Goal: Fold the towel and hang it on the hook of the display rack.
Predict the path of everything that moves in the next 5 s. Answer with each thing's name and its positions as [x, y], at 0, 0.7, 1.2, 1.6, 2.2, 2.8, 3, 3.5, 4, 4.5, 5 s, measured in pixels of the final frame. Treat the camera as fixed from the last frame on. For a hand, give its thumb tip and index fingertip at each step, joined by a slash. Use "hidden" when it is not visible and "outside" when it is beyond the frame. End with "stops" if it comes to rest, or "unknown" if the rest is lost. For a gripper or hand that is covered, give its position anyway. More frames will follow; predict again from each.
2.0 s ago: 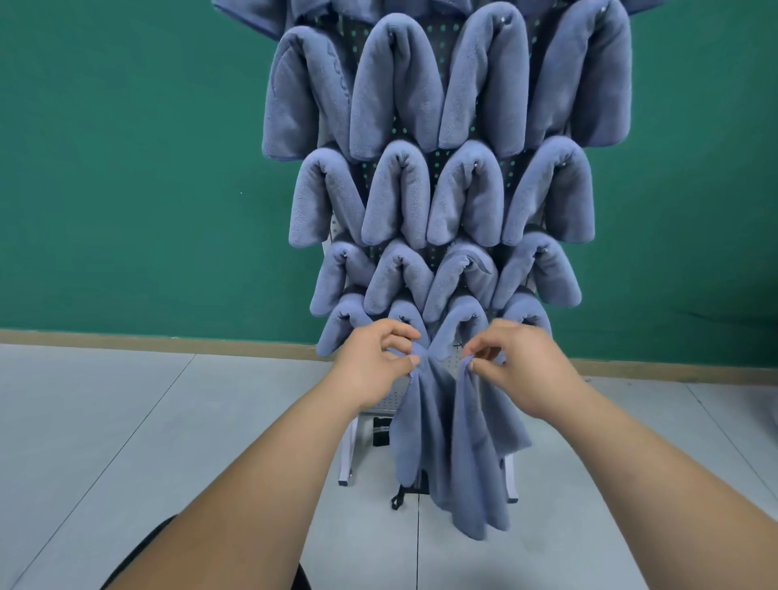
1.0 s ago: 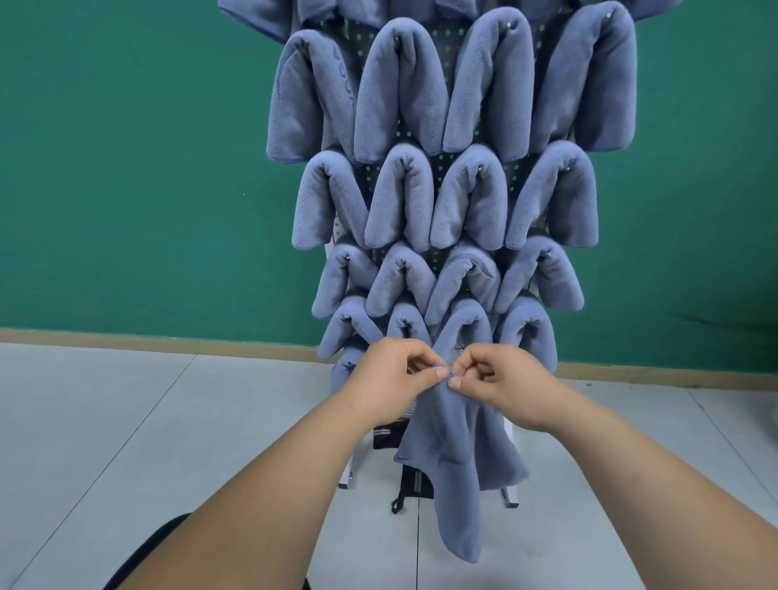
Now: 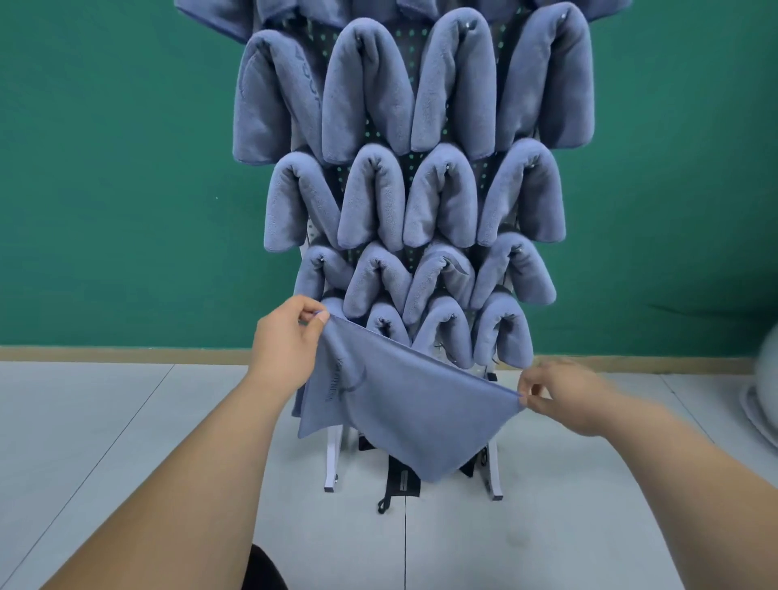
blue towel: [407, 399] [449, 392] [449, 405] [457, 366] [437, 434] [443, 448] [453, 437] [436, 422] [430, 426] [441, 435] [415, 381]
left hand: [321, 313]/[324, 316] [332, 347]/[339, 347] [328, 333]/[328, 339] [334, 320]/[339, 326] [425, 361]/[427, 365] [418, 376]/[441, 369] [403, 382]/[412, 363] [389, 359]/[383, 355] [365, 361]/[363, 361] [425, 347]/[432, 341] [361, 307]/[367, 308]
right hand: [522, 398]/[528, 403] [563, 342]/[563, 339] [563, 330]/[573, 339] [569, 306]/[565, 326] [449, 362]/[450, 360] [436, 376]/[447, 370] [455, 361]/[454, 360] [489, 368]/[497, 370] [477, 371]/[486, 369] [438, 393]/[442, 356] [486, 429]/[493, 416]

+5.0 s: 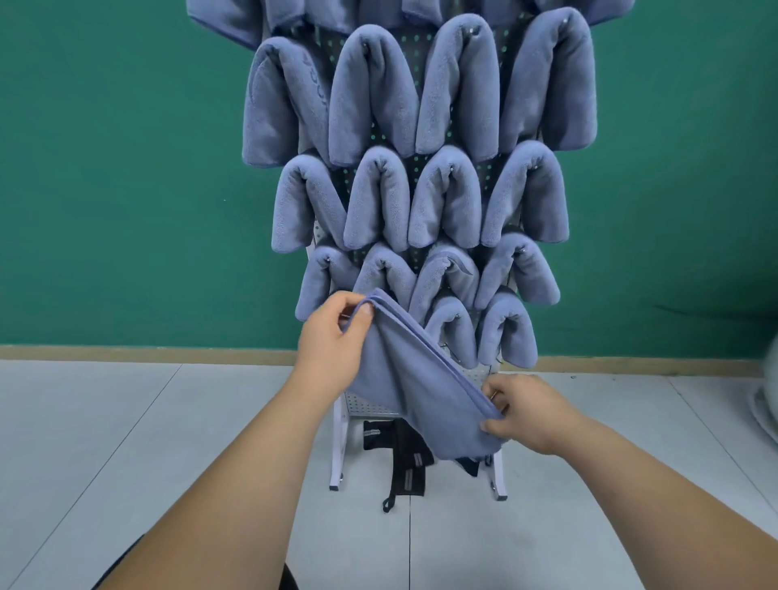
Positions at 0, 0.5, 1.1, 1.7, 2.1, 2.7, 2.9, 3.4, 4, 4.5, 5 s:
blue towel: [419, 380] [439, 382] [447, 382] [447, 367] [453, 393] [415, 407] [413, 416] [390, 398] [396, 347] [397, 359] [394, 371]
left hand: [366, 306]/[372, 308] [348, 324]/[348, 338] [383, 370]/[377, 350] [371, 338]/[367, 344] [381, 364]/[359, 371] [416, 411]/[414, 404] [408, 417]/[406, 400] [387, 402]/[397, 375] [385, 357]/[376, 328] [380, 365]/[384, 367] [382, 419]/[381, 416]
right hand: [489, 428]/[496, 415] [517, 341]/[510, 350] [507, 373]/[509, 351] [518, 359]/[526, 362] [509, 375]/[522, 380] [431, 403]/[440, 388] [404, 406]/[415, 395] [399, 374]/[395, 362] [414, 348]/[414, 348] [411, 358]/[410, 364] [403, 412]/[411, 382]

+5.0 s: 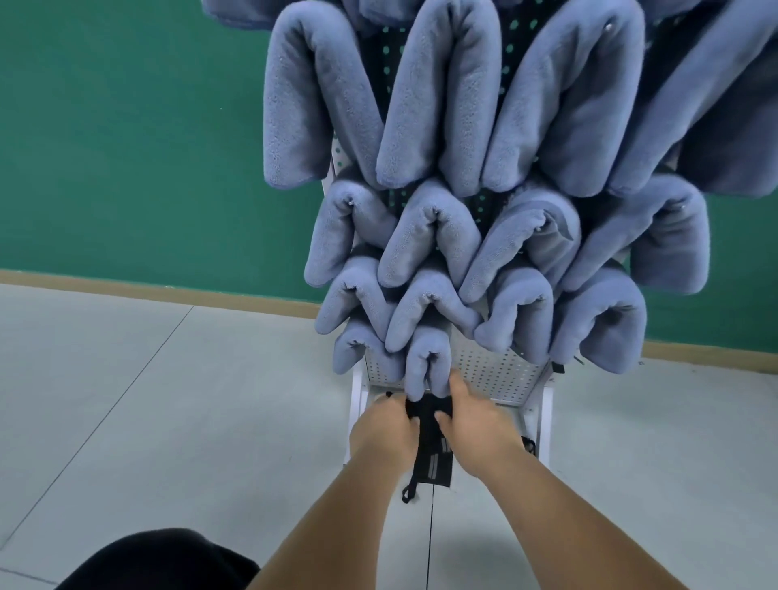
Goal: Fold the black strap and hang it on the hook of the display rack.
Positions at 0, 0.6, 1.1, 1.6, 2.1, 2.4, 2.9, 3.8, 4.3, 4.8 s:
black strap with gray stripes: [432, 448] [432, 448] [434, 443] [430, 451] [446, 501] [514, 496] [573, 515] [532, 433] [533, 446] [536, 437]
left hand: [411, 412]/[410, 406] [412, 521]/[408, 487] [397, 500]/[393, 478] [415, 492]/[405, 444] [460, 430]/[459, 440] [525, 392]/[519, 399] [550, 436]/[534, 451] [539, 394]/[528, 357] [533, 401]/[522, 394] [500, 363]/[523, 387]
right hand: [438, 407]/[451, 369] [481, 523]/[480, 478] [441, 461]/[439, 432] [444, 464]/[444, 453] [496, 474]/[500, 450] [544, 435]/[553, 424] [579, 435]/[589, 411] [553, 424]/[545, 389] [558, 423]/[557, 376] [592, 406]/[570, 376]

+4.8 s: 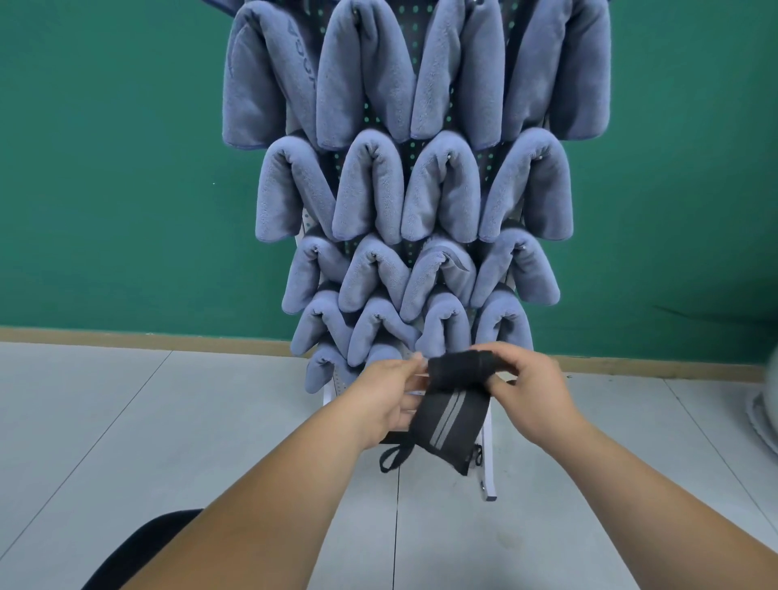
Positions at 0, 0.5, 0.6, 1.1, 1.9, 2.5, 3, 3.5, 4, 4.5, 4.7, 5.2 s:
black strap with gray stripes: [452, 408] [440, 384] [439, 386] [435, 408] [449, 445] [459, 386] [441, 377] stops
black strap with gray stripes: [395, 438] [395, 438] [395, 438] [395, 438] [395, 438] [395, 438] [395, 438] [395, 438] [399, 382] [391, 420] [386, 466] [380, 472]
left hand: [423, 355]/[441, 373] [426, 374]/[431, 344] [425, 378]/[434, 348] [439, 359]/[453, 378] [459, 442]/[445, 406] [457, 376]/[449, 367] [426, 404]/[414, 390] [407, 459]/[398, 431] [382, 485]/[376, 458] [359, 490]/[353, 472] [362, 496]/[352, 474] [364, 520]/[358, 493]
right hand: [485, 380]/[465, 357] [476, 367]/[457, 352] [467, 373]/[450, 365] [455, 377]/[447, 361] [455, 425]/[448, 421] [472, 367]/[467, 361] [457, 364]/[453, 356] [454, 431]/[460, 418] [413, 459]/[408, 428] [391, 491]/[398, 470] [393, 509]/[394, 499] [382, 489]/[372, 463]

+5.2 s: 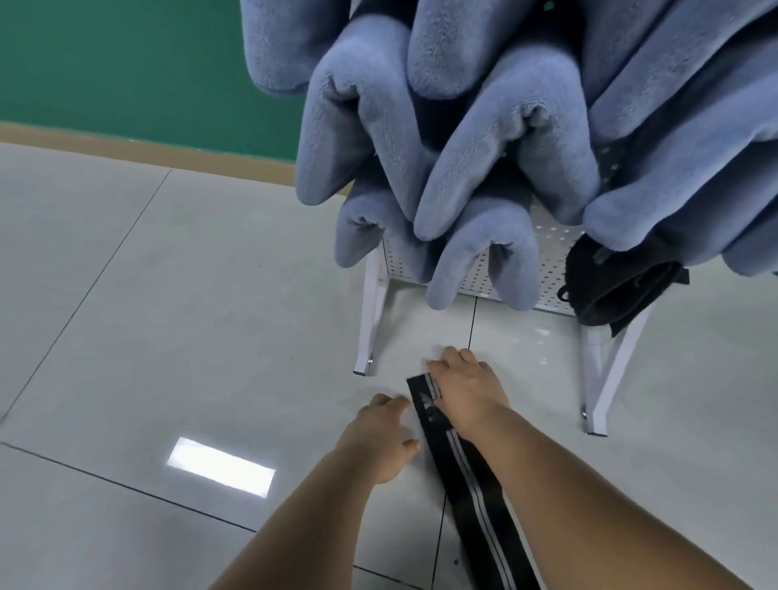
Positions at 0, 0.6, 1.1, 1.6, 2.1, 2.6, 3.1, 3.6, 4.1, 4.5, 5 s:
black strap with gray stripes: [472, 487] [493, 589] hidden hidden hidden hidden hidden hidden hidden hidden hidden
left hand: [415, 437]/[408, 395] [462, 413]/[455, 412] outside/[749, 338] outside outside outside outside outside outside outside [768, 400]/outside
right hand: [441, 395]/[430, 358] [485, 415]/[502, 398] outside unknown

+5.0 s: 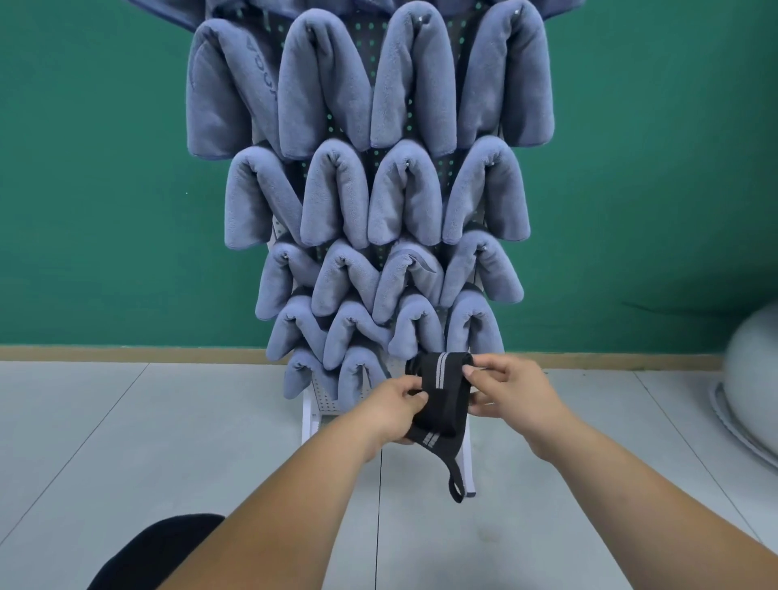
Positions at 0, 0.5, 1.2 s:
black strap with gray stripes: [442, 399] [456, 418] [476, 397]
left hand: [425, 390]/[436, 385] [431, 396]/[433, 386] [467, 386]/[471, 370]
right hand: [466, 371]/[457, 370] [481, 395]/[473, 407] [488, 372]/[479, 372]

